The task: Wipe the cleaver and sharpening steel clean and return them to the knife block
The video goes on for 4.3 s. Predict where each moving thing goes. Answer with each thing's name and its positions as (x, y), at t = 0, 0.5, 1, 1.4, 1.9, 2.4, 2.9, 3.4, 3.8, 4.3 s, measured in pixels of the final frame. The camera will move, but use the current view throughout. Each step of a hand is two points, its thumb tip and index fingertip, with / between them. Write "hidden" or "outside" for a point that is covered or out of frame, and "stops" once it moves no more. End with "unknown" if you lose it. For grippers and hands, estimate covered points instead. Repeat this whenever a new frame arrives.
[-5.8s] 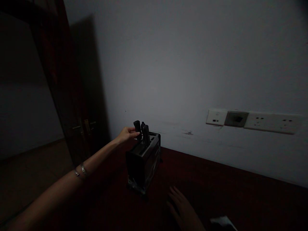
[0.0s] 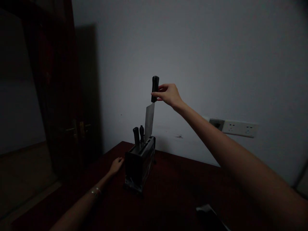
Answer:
steel cleaver with black handle: (151, 112) (184, 130) (200, 154) (205, 176) (203, 171) (204, 170) (204, 169) (193, 167) (191, 176) (189, 182)
black and white wiping cloth: (211, 218) (211, 218) (211, 218) (211, 218) (211, 218) (211, 218) (211, 218) (211, 218) (214, 220) (223, 216)
left hand: (125, 160)/(126, 160) (106, 173)/(107, 174) outside (184, 176)/(191, 191) (199, 175)/(205, 186) (205, 179)/(206, 191) (201, 175)/(204, 184) (185, 169)/(191, 178) (182, 184)/(186, 191) (179, 191)/(183, 203)
right hand: (152, 94)/(154, 91) (186, 114)/(187, 109) (206, 153)/(204, 144) (214, 195)/(204, 183) (211, 210)/(199, 197) (208, 212)/(197, 200) (210, 210)/(195, 191) (237, 229)/(221, 212) outside/(213, 216) (228, 221)/(221, 211)

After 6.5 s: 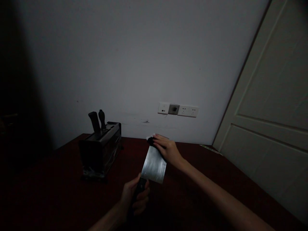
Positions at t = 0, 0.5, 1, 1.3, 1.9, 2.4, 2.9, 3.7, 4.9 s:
steel cleaver with black handle: (154, 166) (154, 166) (155, 160) (155, 168) (153, 165) (154, 166) (153, 164) (156, 168) (157, 170)
black and white wiping cloth: (152, 142) (148, 145) (140, 170) (154, 139) (156, 137) (161, 139) (155, 152) (156, 139) (160, 137)
left hand: (142, 174)/(147, 187) (142, 175)/(146, 190) (142, 178)/(146, 191) (142, 175)/(147, 191) (141, 173)/(144, 189) (143, 175)/(146, 190) (141, 173)/(145, 189) (143, 176)/(147, 192) (144, 176)/(148, 195)
right hand: (155, 146)/(150, 142) (153, 151)/(148, 146) (149, 175)/(140, 170) (157, 145)/(152, 141) (160, 143)/(155, 138) (166, 146)/(161, 141) (162, 157)/(155, 152) (160, 146)/(154, 141) (164, 143)/(159, 138)

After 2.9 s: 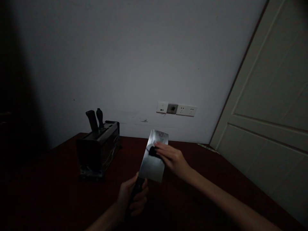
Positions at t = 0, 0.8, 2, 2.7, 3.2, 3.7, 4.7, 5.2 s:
steel cleaver with black handle: (152, 163) (154, 167) (156, 168) (153, 164) (150, 155) (154, 154) (149, 153) (141, 152)
black and white wiping cloth: (154, 151) (155, 138) (159, 136) (158, 154) (171, 155) (174, 155) (164, 171) (164, 176)
left hand: (140, 172)/(144, 188) (142, 175)/(146, 191) (143, 175)/(146, 193) (141, 173)/(144, 190) (139, 168)/(146, 180) (147, 175)/(149, 177) (150, 176)/(151, 178) (150, 174)/(146, 179)
right hand: (161, 156)/(154, 151) (159, 145)/(153, 140) (163, 142)/(157, 137) (163, 161)/(156, 154) (173, 159)/(168, 153) (176, 156)/(174, 150) (166, 173)/(164, 169) (163, 179)/(161, 169)

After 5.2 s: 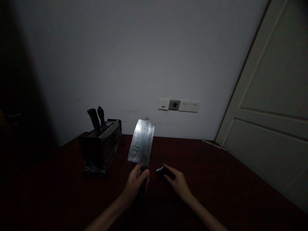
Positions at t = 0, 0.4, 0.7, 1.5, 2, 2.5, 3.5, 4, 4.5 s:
steel cleaver with black handle: (141, 148) (143, 149) (149, 149) (157, 149) (164, 147) (168, 145) (163, 155) stops
black and white wiping cloth: (165, 172) (162, 172) (174, 177) (174, 177) (174, 177) (174, 166) (173, 147) (170, 139) (172, 141)
left hand: (150, 169)/(147, 174) (153, 172)/(152, 175) (157, 174)/(156, 175) (161, 182)/(163, 174) (163, 177)/(164, 169) unknown
right hand: (165, 175)/(163, 165) (167, 168)/(163, 171) (158, 169)/(146, 180) (163, 167)/(151, 180) (171, 167)/(162, 178) (175, 165)/(167, 175) (172, 166)/(169, 181) (173, 167)/(167, 183) (175, 167)/(169, 185)

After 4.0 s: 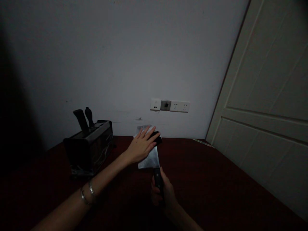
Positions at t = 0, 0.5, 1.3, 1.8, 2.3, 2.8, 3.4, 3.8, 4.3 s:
steel cleaver with black handle: (150, 155) (151, 155) (153, 155) (151, 155) (151, 153) (150, 153) (152, 152) (156, 150) (153, 152)
black and white wiping cloth: (154, 138) (156, 140) (159, 151) (153, 140) (150, 138) (150, 138) (157, 136) (162, 147) (160, 149)
left hand: (156, 146)/(161, 136) (156, 146)/(163, 138) (157, 155)/(165, 146) (152, 146)/(160, 138) (149, 144)/(156, 135) (149, 142)/(156, 134) (157, 141)/(165, 133) (161, 150)/(167, 140) (159, 154)/(163, 143)
right hand: (160, 166)/(154, 182) (161, 166)/(155, 184) (162, 165)/(156, 182) (161, 166)/(156, 183) (162, 166)/(157, 183) (161, 165)/(156, 184) (163, 163)/(159, 181) (166, 161)/(161, 178) (163, 164)/(158, 181)

